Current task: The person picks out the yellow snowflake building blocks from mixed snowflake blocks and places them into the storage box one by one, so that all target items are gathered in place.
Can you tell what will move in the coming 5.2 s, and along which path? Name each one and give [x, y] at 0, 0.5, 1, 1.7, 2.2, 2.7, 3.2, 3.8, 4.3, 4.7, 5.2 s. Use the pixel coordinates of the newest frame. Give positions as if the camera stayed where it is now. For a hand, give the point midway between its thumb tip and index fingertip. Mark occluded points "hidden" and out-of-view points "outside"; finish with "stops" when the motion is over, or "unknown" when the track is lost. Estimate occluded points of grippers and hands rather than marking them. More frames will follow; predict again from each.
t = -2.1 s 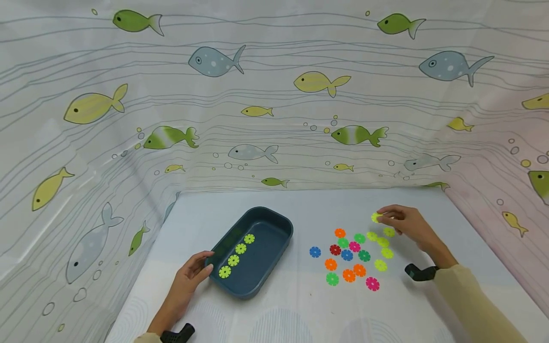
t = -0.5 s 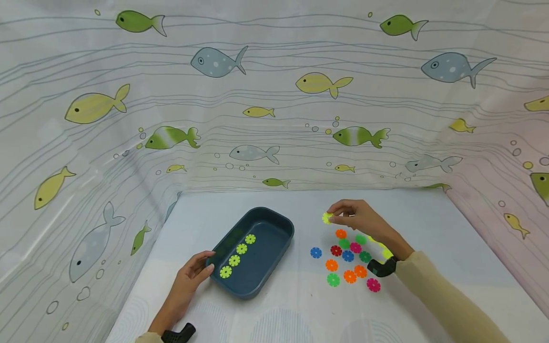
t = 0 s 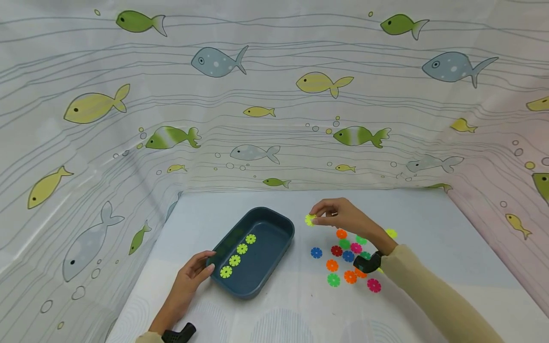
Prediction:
yellow snowflake block: [311, 220] [291, 223] [270, 228] [246, 242] [237, 245] [234, 247] [231, 247] [230, 253] [237, 273] stops
right hand: [308, 220] [288, 224] [267, 228] [242, 240] [232, 243] [229, 244] [227, 244] [223, 252] [229, 271] [228, 273] [228, 276]

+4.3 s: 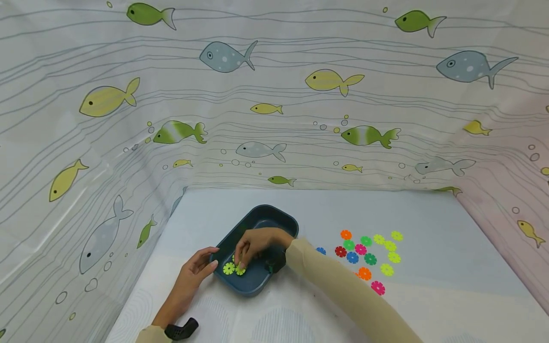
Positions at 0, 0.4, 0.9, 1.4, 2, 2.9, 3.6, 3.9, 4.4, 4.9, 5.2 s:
right hand: [233, 267] [232, 270] [232, 273] [229, 272] [230, 273] [238, 255] [275, 239] [295, 237] [327, 237] [354, 241] [370, 248]

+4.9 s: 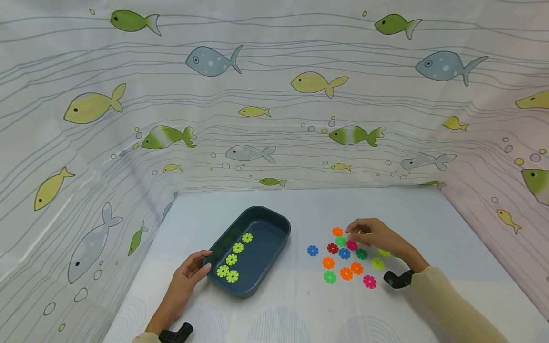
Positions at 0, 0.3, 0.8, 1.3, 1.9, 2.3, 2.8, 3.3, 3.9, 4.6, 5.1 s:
yellow snowflake block: [384, 252] [384, 252] [384, 252] [384, 252] [384, 252] [386, 252] [388, 254] [389, 252] [384, 246] [374, 237] [366, 235]
right hand: [344, 237] [360, 243] [378, 249] [381, 252] [380, 254] [381, 256] [383, 258] [385, 255] [381, 248] [373, 239] [363, 235]

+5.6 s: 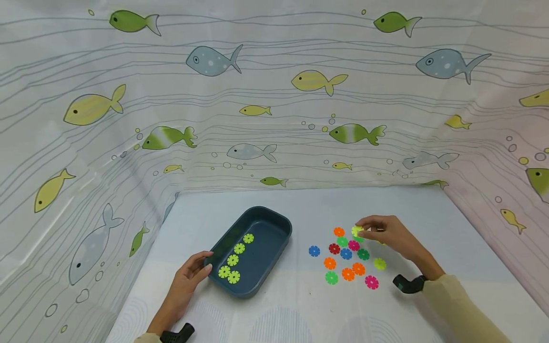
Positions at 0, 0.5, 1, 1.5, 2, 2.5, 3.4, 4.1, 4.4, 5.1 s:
yellow snowflake block: [357, 231] [345, 228] [337, 226] [325, 225] [307, 223] [291, 226] [263, 239] [245, 247] [241, 249] [235, 248]
right hand: [354, 231] [343, 229] [335, 227] [321, 225] [302, 224] [287, 226] [257, 240] [239, 247] [234, 249] [227, 248]

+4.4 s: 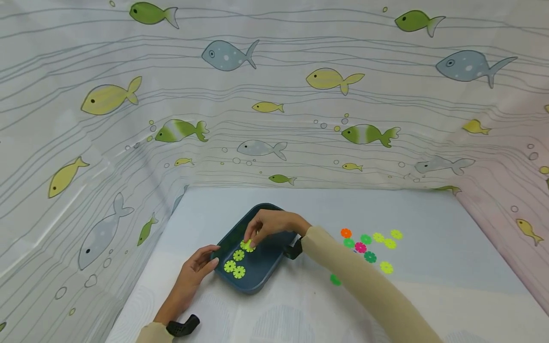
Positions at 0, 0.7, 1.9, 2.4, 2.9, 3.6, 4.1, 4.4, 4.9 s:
yellow snowflake block: [249, 246] [243, 244] [248, 260] stops
right hand: [242, 245] [235, 243] [239, 259] [239, 260] [239, 254] [263, 232] [291, 225] [306, 228] [336, 232]

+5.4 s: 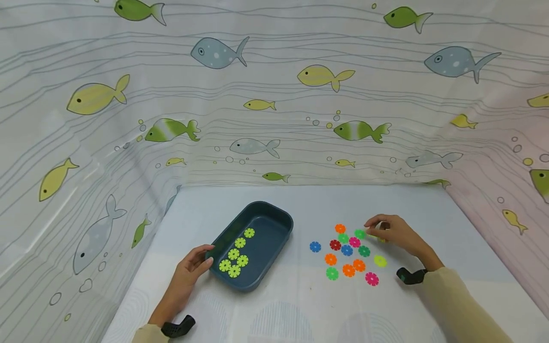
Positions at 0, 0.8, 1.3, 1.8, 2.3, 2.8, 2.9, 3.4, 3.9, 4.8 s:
yellow snowflake block: [389, 228] [389, 227] [390, 228] [391, 227] [391, 224] [383, 222] [381, 221] [373, 218] [365, 218] [351, 216]
right hand: [363, 231] [385, 229] [387, 230] [388, 231] [388, 224] [382, 221] [381, 221] [372, 219] [363, 219] [349, 217]

